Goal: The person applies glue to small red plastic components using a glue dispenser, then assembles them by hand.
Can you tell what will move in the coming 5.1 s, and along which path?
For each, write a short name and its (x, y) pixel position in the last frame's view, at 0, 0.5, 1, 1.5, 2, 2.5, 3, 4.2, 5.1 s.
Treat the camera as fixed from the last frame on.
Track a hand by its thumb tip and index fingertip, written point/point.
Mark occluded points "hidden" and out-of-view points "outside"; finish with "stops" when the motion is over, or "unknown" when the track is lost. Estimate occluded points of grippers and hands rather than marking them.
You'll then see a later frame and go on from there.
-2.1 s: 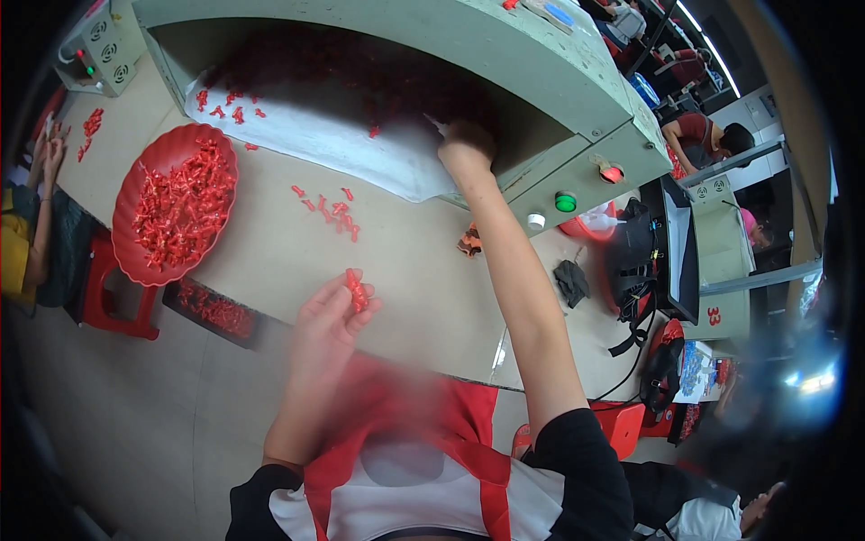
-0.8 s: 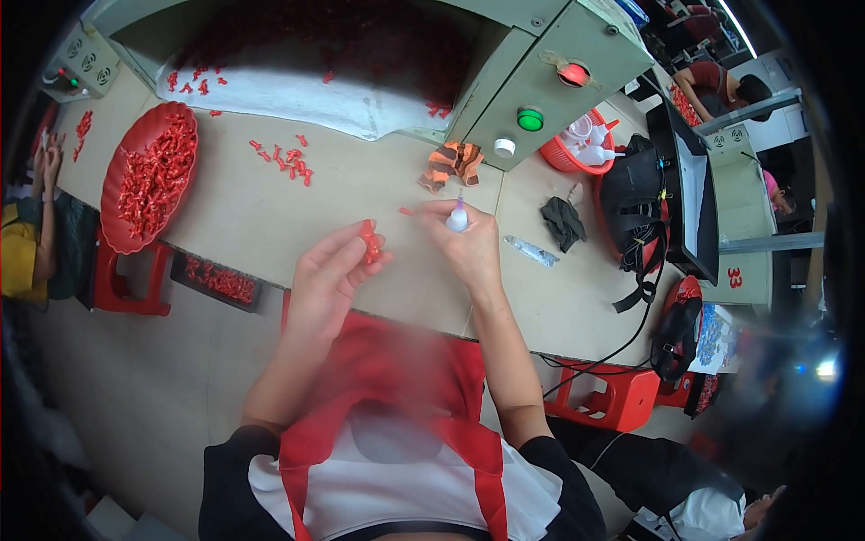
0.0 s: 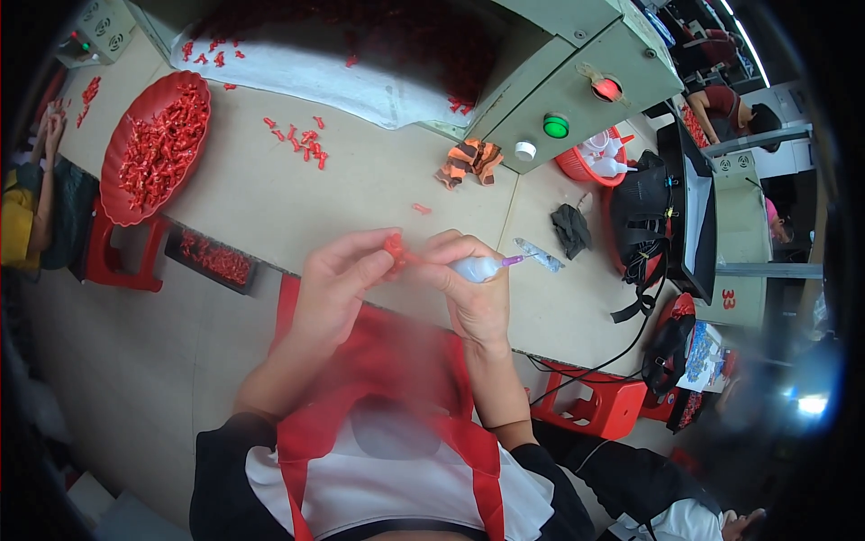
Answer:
white glue bottle with purple nozzle: (477, 268) (451, 318) (456, 324) (457, 324) (477, 297) (469, 275) (465, 264) (474, 258) (479, 337)
red plastic toy figure: (393, 249) (395, 252) (393, 262) (395, 264) (394, 275) (391, 269) (387, 275) (383, 255) (393, 243)
small red plastic limb: (409, 257) (408, 259) (407, 271) (409, 269) (411, 277) (407, 270) (402, 268) (401, 247) hidden
left hand: (379, 254)/(393, 232) (385, 261)/(393, 237) (384, 266)/(392, 249) (389, 270)/(395, 254) (397, 290)/(391, 270) (387, 282)/(391, 253) (370, 282)/(393, 262) (368, 257)/(392, 243) (398, 268)/(395, 229)
right hand: (420, 276)/(433, 263) (412, 277)/(421, 273) (413, 290)/(424, 282) (420, 290)/(425, 281) (423, 292)/(432, 283) (415, 280)/(425, 271) (413, 282)/(423, 272) (435, 260)/(443, 239) (456, 327)/(478, 300)

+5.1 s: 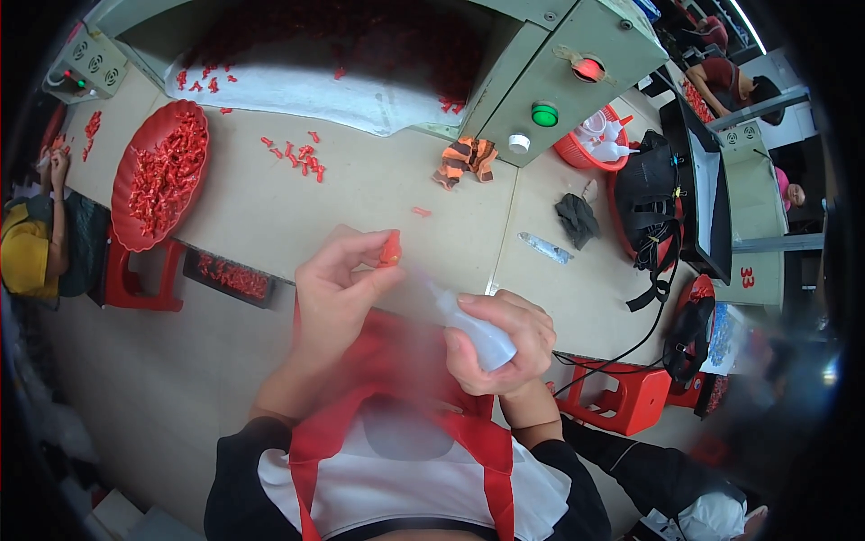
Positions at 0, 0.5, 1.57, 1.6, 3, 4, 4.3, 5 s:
white glue bottle with purple nozzle: (478, 337) (473, 330) (473, 329) (473, 330) (449, 268) (404, 179) (450, 250) (465, 278)
red plastic toy figure: (391, 249) (389, 249) (388, 252) (389, 252) (396, 251) (312, 239) (364, 249) (390, 263)
orange and brown striped cloth: (466, 161) (466, 161) (466, 161) (466, 161) (422, 225) (498, 180) stops
small red plastic limb: hidden hidden hidden hidden hidden (359, 195) (389, 254) (407, 266)
left hand: (398, 274)/(392, 235) (397, 274)/(390, 240) (396, 274)/(390, 243) (396, 274)/(390, 243) (407, 260)/(398, 236) (322, 253)/(308, 230) (374, 263)/(361, 234) (395, 277)/(387, 246)
right hand: (456, 329)/(474, 300) (445, 318)/(459, 295) (442, 317)/(455, 294) (441, 317)/(454, 294) (428, 260)/(434, 243) (373, 195)/(376, 200) (409, 259)/(408, 255) (434, 275)/(430, 264)

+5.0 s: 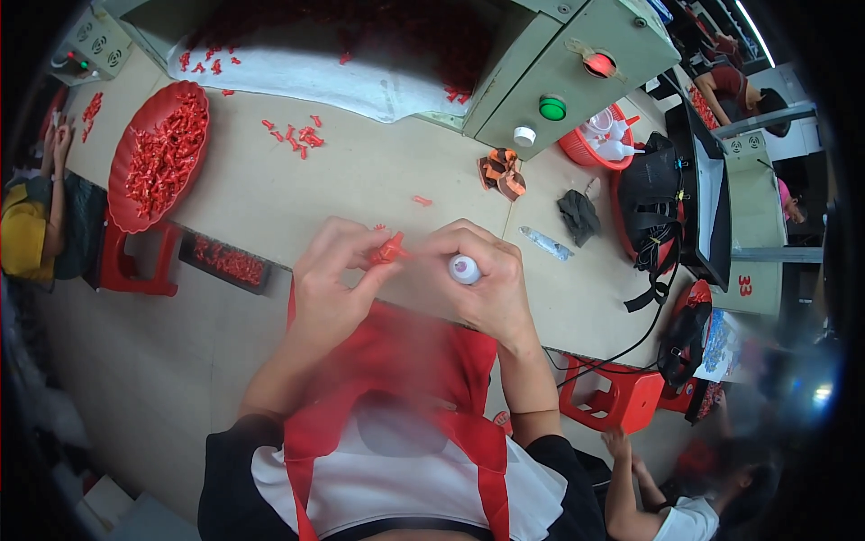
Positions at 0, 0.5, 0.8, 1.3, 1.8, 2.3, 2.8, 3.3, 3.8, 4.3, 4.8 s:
white glue bottle with purple nozzle: (464, 269) (466, 262) (468, 257) (471, 256) (473, 256) (450, 272) (437, 270) (462, 261) (460, 268) (487, 269) (533, 290)
red plastic toy figure: (388, 250) (390, 253) (391, 252) (394, 252) (397, 250) (403, 257) (391, 257) (193, 142) hidden hidden hidden
red plastic toy figure: hidden hidden hidden hidden hidden hidden hidden hidden hidden (418, 162) (437, 236)
left hand: (392, 265)/(385, 233) (397, 266)/(390, 235) (398, 266)/(391, 235) (402, 266)/(395, 235) (402, 266)/(397, 233) (386, 257)/(415, 245) (370, 249)/(401, 244) (209, 145)/(188, 128) (329, 58)/(311, 42) (399, 157)/(412, 145) (421, 238)/(448, 233)
right hand: (432, 265)/(429, 253) (428, 259)/(427, 250) (428, 255)/(424, 249) (431, 257)/(425, 249) (428, 258)/(429, 246) (410, 289)/(419, 241) (406, 286)/(411, 242) (425, 272)/(432, 232) (425, 272)/(437, 237) (461, 278)/(473, 236) (511, 296)/(526, 260)

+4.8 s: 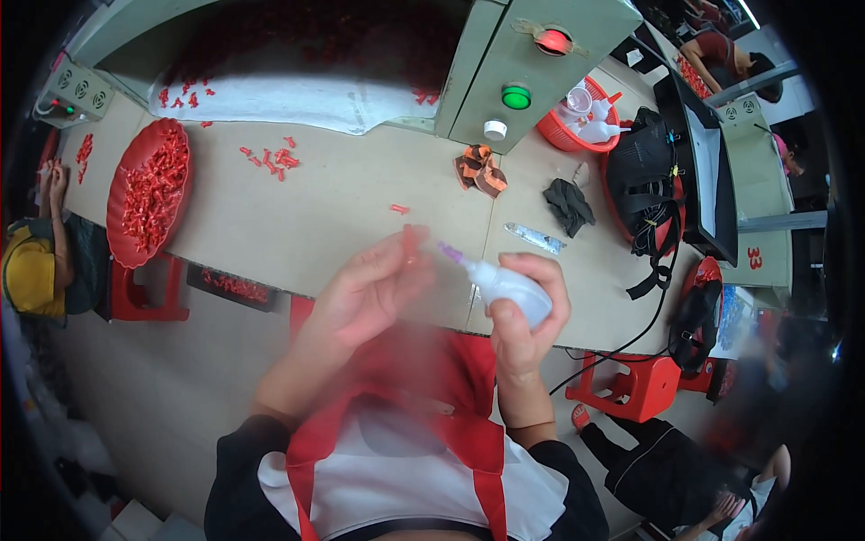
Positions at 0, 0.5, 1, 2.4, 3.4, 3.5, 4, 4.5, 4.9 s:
white glue bottle with purple nozzle: (511, 292) (471, 333) (470, 327) (450, 231) (440, 275) (434, 285) (396, 297) (418, 286) (432, 282)
red plastic toy figure: (411, 245) (394, 248) (391, 248) (338, 226) (379, 249) (379, 250) (371, 265) (363, 281) (359, 278)
small red plastic limb: (400, 208) (400, 208) (400, 208) (400, 208) (391, 255) (391, 255) hidden hidden hidden
left hand: (394, 249)/(423, 240) (377, 250)/(397, 234) (377, 250)/(400, 235) (323, 231)/(339, 212) (369, 258)/(377, 233) (371, 262)/(378, 235) (349, 263)/(352, 242) (340, 262)/(359, 241) (332, 258)/(363, 240)
right hand: (487, 301)/(503, 261) (441, 324)/(457, 300) (439, 316)/(456, 293) (439, 243)/(442, 233) (407, 270)/(403, 252) (406, 277)/(402, 258) (395, 290)/(394, 279) (400, 298)/(402, 289) (403, 298)/(406, 290)

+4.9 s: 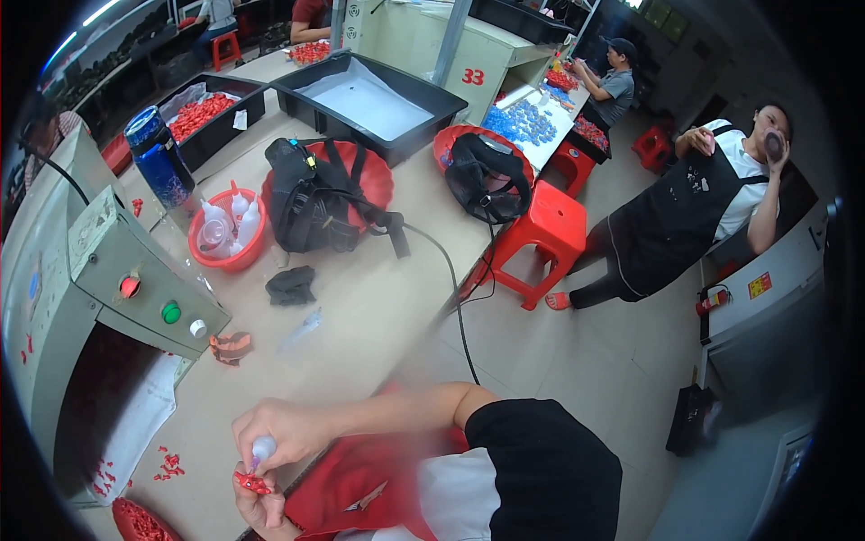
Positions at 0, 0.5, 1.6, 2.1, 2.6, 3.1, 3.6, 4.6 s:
white glue bottle with purple nozzle: (262, 448) (270, 415) (269, 412) (273, 442) (257, 432) (259, 444) (279, 469) (276, 470)
red plastic toy figure: (251, 483) (263, 463) (243, 461) (234, 456) (241, 456) (242, 460) (234, 468) (236, 467)
left hand: (239, 486)/(242, 458) (253, 472)/(259, 445) (242, 471)/(237, 453) (240, 470)/(222, 453) (237, 467)/(234, 440) (250, 469)/(236, 453) (250, 475)/(228, 465) (250, 476)/(229, 464)
right hand: (263, 472)/(257, 468) (265, 447)/(261, 438) (265, 436)/(251, 419) (274, 460)/(247, 433) (258, 452)/(236, 422) (258, 459)/(231, 433) (274, 475)/(252, 466) (270, 476)/(248, 468)

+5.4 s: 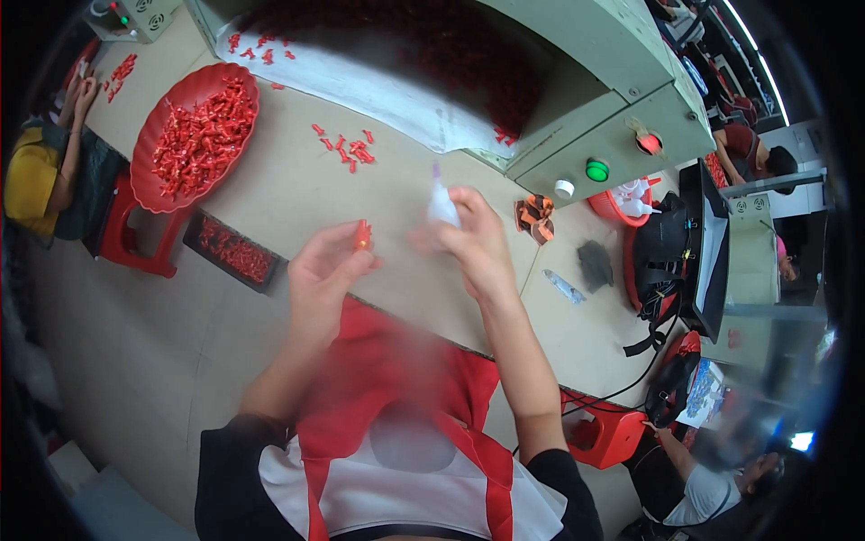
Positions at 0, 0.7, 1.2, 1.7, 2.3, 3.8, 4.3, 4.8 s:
white glue bottle with purple nozzle: (442, 207) (456, 238) (487, 298) (505, 291) (515, 277) (508, 303) (504, 299) (498, 297)
red plastic toy figure: (362, 237) (364, 240) (413, 266) (427, 272) (437, 270) (439, 277) (431, 279) (436, 306)
small red plastic limb: hidden (392, 241) (429, 276) (445, 278) (457, 274) (455, 282) (446, 286) hidden
left hand: (368, 257)/(365, 228) (364, 257)/(361, 226) (413, 281)/(413, 248) (427, 291)/(433, 258) (433, 289)/(441, 255) (436, 292)/(442, 261) (431, 297)/(438, 257) (430, 296)/(446, 286)
right hand: (430, 227)/(433, 196) (409, 243)/(405, 240) (445, 291)/(447, 281) (460, 286)/(461, 283) (476, 275)/(471, 272) (469, 293)/(474, 285) (462, 295)/(467, 289) (454, 303)/(474, 297)

